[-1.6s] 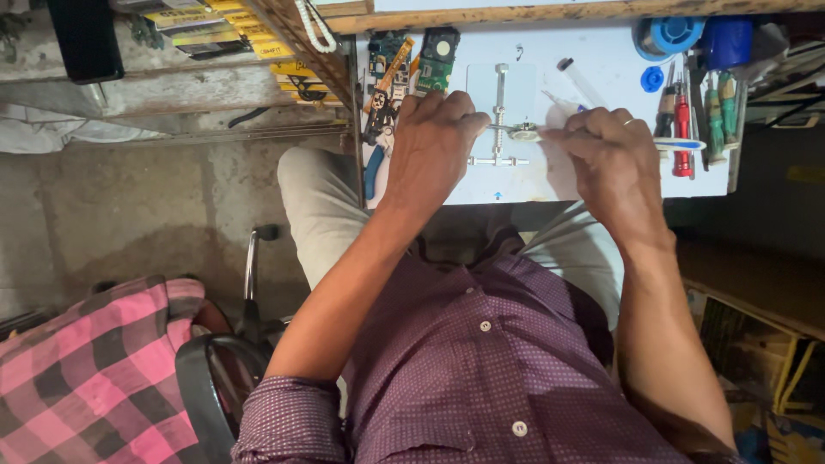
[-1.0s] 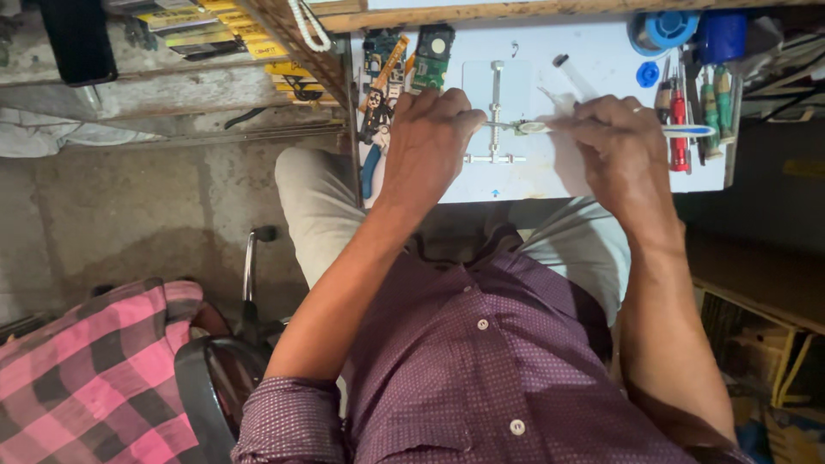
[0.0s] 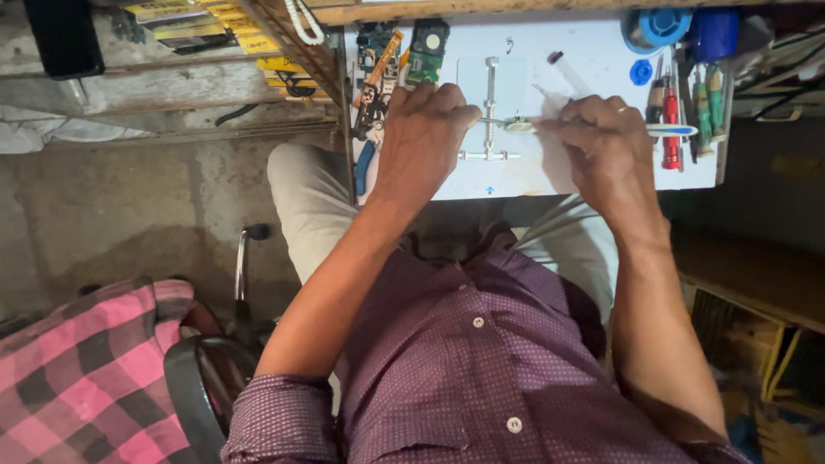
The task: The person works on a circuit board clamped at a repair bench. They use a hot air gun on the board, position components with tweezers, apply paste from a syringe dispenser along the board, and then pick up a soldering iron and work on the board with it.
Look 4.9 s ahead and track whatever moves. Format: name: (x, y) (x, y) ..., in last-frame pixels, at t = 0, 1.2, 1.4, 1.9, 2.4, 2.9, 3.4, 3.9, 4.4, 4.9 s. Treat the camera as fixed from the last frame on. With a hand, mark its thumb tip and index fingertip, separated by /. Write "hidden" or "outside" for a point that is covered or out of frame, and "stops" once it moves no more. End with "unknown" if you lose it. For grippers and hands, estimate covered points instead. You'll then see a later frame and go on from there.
blue and white toothbrush: (602, 128) (645, 106) (621, 106) (620, 122) stops
metal tweezers: (485, 120) (482, 122) (481, 120) (452, 108) (441, 102) (438, 110) stops
paste syringe barrel with blue label: (550, 99) (550, 99) (550, 99) (550, 99) (566, 108) (570, 109) (564, 120) (544, 124) (518, 125) (500, 121)
clear syringe plunger with black tip: (572, 77) (572, 77) (572, 77) (572, 77) (572, 77) (572, 77) (577, 82) (579, 92) (601, 124) (560, 165)
left hand: (460, 124)/(473, 119) (464, 128)/(473, 121) (464, 128)/(472, 117) (443, 122)/(442, 100) (439, 116)/(429, 103) (473, 125)/(461, 118) (561, 154)/(551, 123) (555, 139)/(546, 111) (503, 119)/(516, 110) (481, 111)/(496, 108)
right hand: (561, 137)/(540, 126) (640, 118)/(632, 100) (628, 114)/(619, 94) (572, 133)/(587, 100) (576, 134)/(577, 103) (563, 118)/(588, 74) (567, 103)/(583, 70) (568, 113)/(585, 97) (602, 150)/(604, 127) (569, 184)/(566, 164)

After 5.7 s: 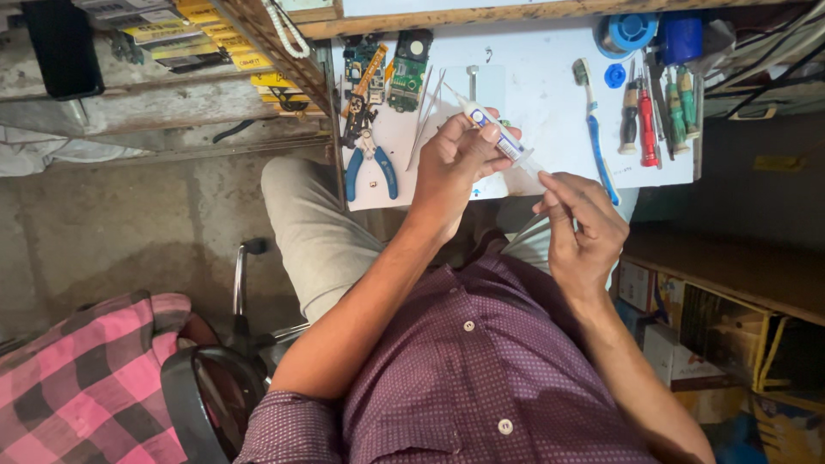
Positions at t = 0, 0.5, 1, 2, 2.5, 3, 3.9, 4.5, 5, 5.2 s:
paste syringe barrel with blue label: (494, 130) (539, 170) (561, 176) (537, 172) stops
clear syringe plunger with black tip: (538, 175) (567, 218) (587, 229) (577, 208) stops
left hand: (491, 129)/(498, 117) (534, 163)/(535, 165) (515, 176)/(511, 168) (486, 147)/(491, 128) (491, 147)/(494, 127) (491, 146)/(493, 128) stops
right hand: (550, 192)/(546, 175) (578, 216)/(565, 175) (579, 226)/(581, 215) (566, 210)/(569, 188) stops

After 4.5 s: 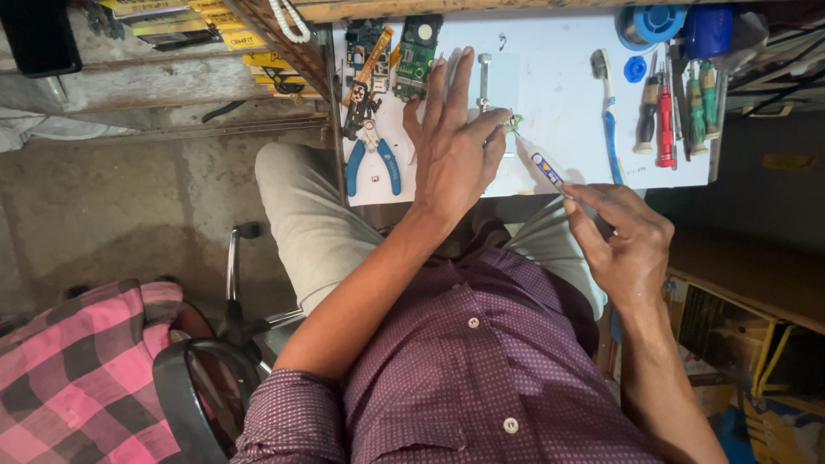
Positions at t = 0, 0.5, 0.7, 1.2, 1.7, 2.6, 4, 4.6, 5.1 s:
paste syringe barrel with blue label: (544, 166) (545, 166) (546, 166) (548, 166) (546, 166) (544, 167) (569, 159) (553, 159) (559, 163)
clear syringe plunger with black tip: (585, 206) (586, 207) (587, 207) (589, 207) (587, 207) (585, 208) (580, 229) (560, 232) (583, 218)
left hand: (501, 137)/(504, 120) (501, 134)/(503, 120) (500, 132)/(504, 120) (498, 132)/(503, 121) (496, 133)/(503, 120) (494, 133)/(502, 118) (546, 161)/(537, 142) (559, 169)/(555, 161) (535, 163)/(536, 147)
right hand: (571, 202)/(572, 180) (572, 204)/(572, 182) (574, 203)/(574, 181) (574, 201)/(574, 180) (573, 202)/(572, 181) (573, 203)/(572, 181) (588, 200)/(585, 173) (554, 204)/(565, 176) (572, 200)/(581, 173)

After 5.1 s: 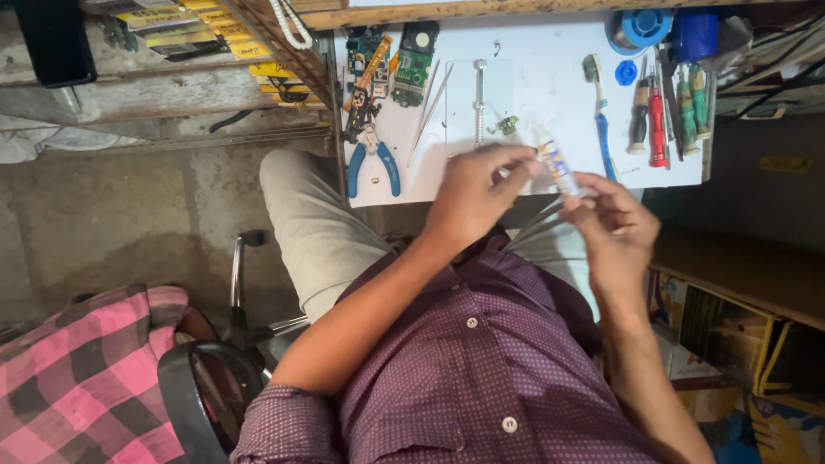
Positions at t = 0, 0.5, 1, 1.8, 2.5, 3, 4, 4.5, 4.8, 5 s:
paste syringe barrel with blue label: (556, 165) (568, 166) (542, 167) (532, 161) (538, 164) (537, 165) (539, 165) (584, 125) (577, 88) (580, 73)
clear syringe plunger with black tip: (581, 219) (614, 210) (592, 212) (580, 207) (583, 209) (583, 209) (584, 210) (608, 182) (587, 151) (584, 131)
left hand: (532, 165)/(533, 150) (475, 132)/(476, 120) (478, 140)/(486, 120) (482, 146)/(489, 126) (484, 147)/(488, 127) (484, 145)/(490, 127) (485, 148)/(489, 127) (484, 144)/(494, 120) (459, 135)/(468, 108) (406, 138)/(410, 114)
right hand: (569, 202)/(578, 176) (590, 203)/(604, 174) (567, 206)/(575, 183) (561, 199)/(558, 179) (559, 200)/(569, 175) (559, 199)/(565, 174) (559, 198)/(566, 173) (594, 172)/(604, 160) (577, 144)/(581, 125) (574, 122)/(578, 104)

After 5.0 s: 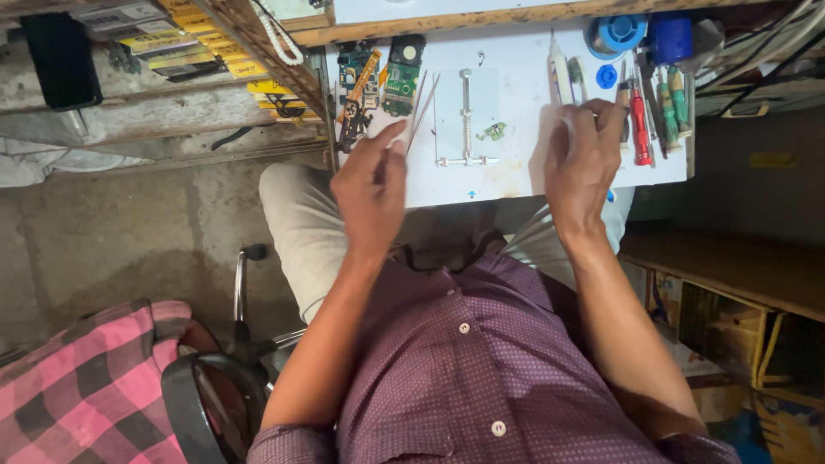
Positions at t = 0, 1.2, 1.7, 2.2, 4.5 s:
left hand: (398, 147)/(401, 122) (393, 159)/(384, 144) (465, 271)/(467, 259) (413, 282)/(415, 270) (429, 191)/(430, 181)
right hand: (562, 126)/(563, 108) (637, 173)/(642, 157) outside outside outside

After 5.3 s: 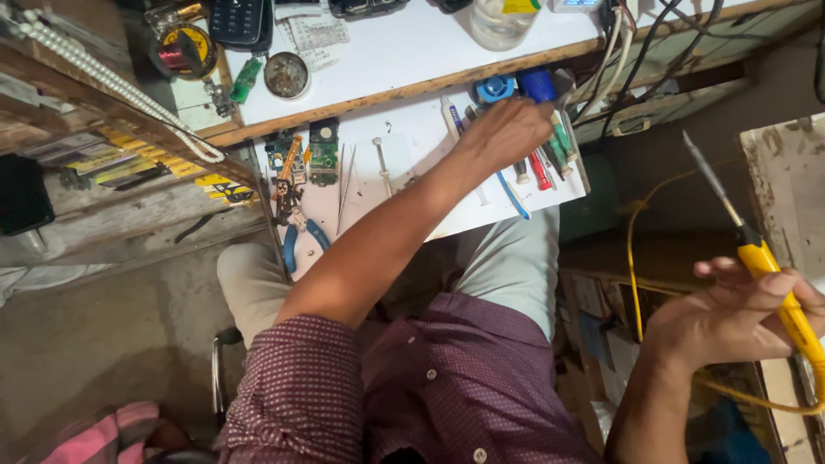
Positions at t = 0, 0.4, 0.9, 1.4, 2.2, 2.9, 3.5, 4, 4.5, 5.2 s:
yellow soldering iron: (758, 258) (755, 253) (760, 249) (768, 248) (581, 260) (549, 285) (544, 298) (553, 283) (546, 295) (549, 289)
flat dark metal file: hidden hidden hidden (532, 133) (426, 227) (435, 230) stops
left hand: (538, 118)/(540, 114) (550, 125)/(536, 128) (546, 127)/(553, 117) (544, 139)/(550, 122) (420, 236)/(416, 232) (427, 240)/(422, 237) (426, 242)/(423, 235) (426, 242)/(423, 235) (426, 240)/(423, 235) (419, 245)/(417, 232)
right hand: (773, 284)/(779, 282) (769, 278)/(770, 276) (790, 268)/(784, 256) (789, 277)/(786, 259) (558, 252)/(577, 251) (522, 272)/(539, 268) (512, 275)/(528, 271) stops

